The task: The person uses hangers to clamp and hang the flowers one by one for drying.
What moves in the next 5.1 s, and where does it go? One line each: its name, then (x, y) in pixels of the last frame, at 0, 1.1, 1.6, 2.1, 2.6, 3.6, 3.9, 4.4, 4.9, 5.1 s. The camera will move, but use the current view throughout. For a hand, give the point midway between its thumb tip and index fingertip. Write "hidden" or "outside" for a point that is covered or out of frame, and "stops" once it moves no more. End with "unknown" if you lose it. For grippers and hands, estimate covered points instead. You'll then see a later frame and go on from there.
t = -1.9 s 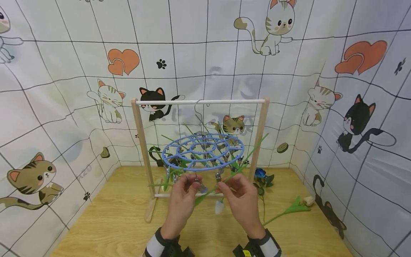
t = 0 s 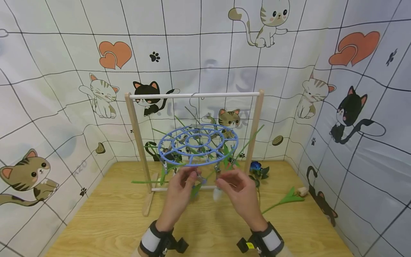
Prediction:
yellow tulip: (197, 188) (189, 186) (183, 187) (183, 187) (183, 187) (183, 187) (183, 187) (174, 188) (165, 189) hidden
pale pink tulip: (286, 199) (286, 199) (286, 199) (288, 201) (287, 200) (276, 200) (270, 199) (257, 201) (238, 208) (228, 209)
left hand: (200, 171) (186, 174) (180, 185) (187, 201) (204, 204) (211, 182) (209, 176) (204, 171) (201, 173) (201, 176)
right hand: (223, 179) (249, 192) (264, 210) (264, 214) (262, 204) (261, 186) (263, 184) (259, 185) (249, 186) (243, 187)

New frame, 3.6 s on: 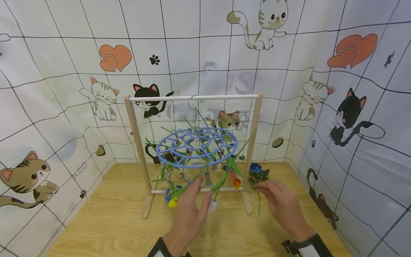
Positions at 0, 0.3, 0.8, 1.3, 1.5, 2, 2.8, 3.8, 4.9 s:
yellow tulip: (183, 190) (183, 190) (173, 190) (163, 191) hidden hidden hidden hidden hidden
pale pink tulip: (272, 202) (266, 201) (252, 203) (233, 209) (224, 208) (210, 204) (204, 194) (203, 194) (196, 186)
left hand: (209, 184) (208, 178) (203, 173) (200, 175) (200, 178) (198, 179) (192, 182) (194, 180) (188, 175)
right hand: (260, 188) (262, 186) (258, 187) (247, 188) (242, 189) (230, 187) (222, 180) (217, 180) (232, 193)

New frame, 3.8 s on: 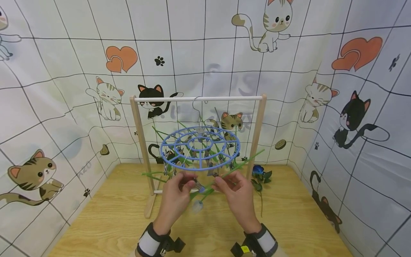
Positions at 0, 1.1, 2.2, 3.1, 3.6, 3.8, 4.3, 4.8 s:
pale pink tulip: (207, 193) (200, 186) (191, 181) hidden hidden hidden hidden hidden
blue rose with dark leaves: (259, 178) (259, 178) (259, 178) (262, 180) (274, 187) (276, 186) (284, 190) (284, 188)
left hand: (198, 180) (192, 175) (177, 169) (167, 171) (167, 183) (172, 189) (191, 199) (205, 194)
right hand: (220, 180) (235, 194) (261, 199) (262, 213) (261, 215) (263, 212) (263, 200) (258, 192)

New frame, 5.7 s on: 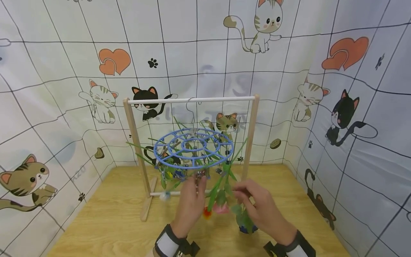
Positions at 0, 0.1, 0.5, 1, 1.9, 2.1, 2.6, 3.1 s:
blue rose with dark leaves: (243, 216) (241, 217) (230, 223) (217, 226) (201, 212) (198, 212) (196, 208) (197, 206)
right hand: (237, 194) (235, 194) (231, 192) (234, 185) (233, 183) (234, 182) (229, 181) (230, 181)

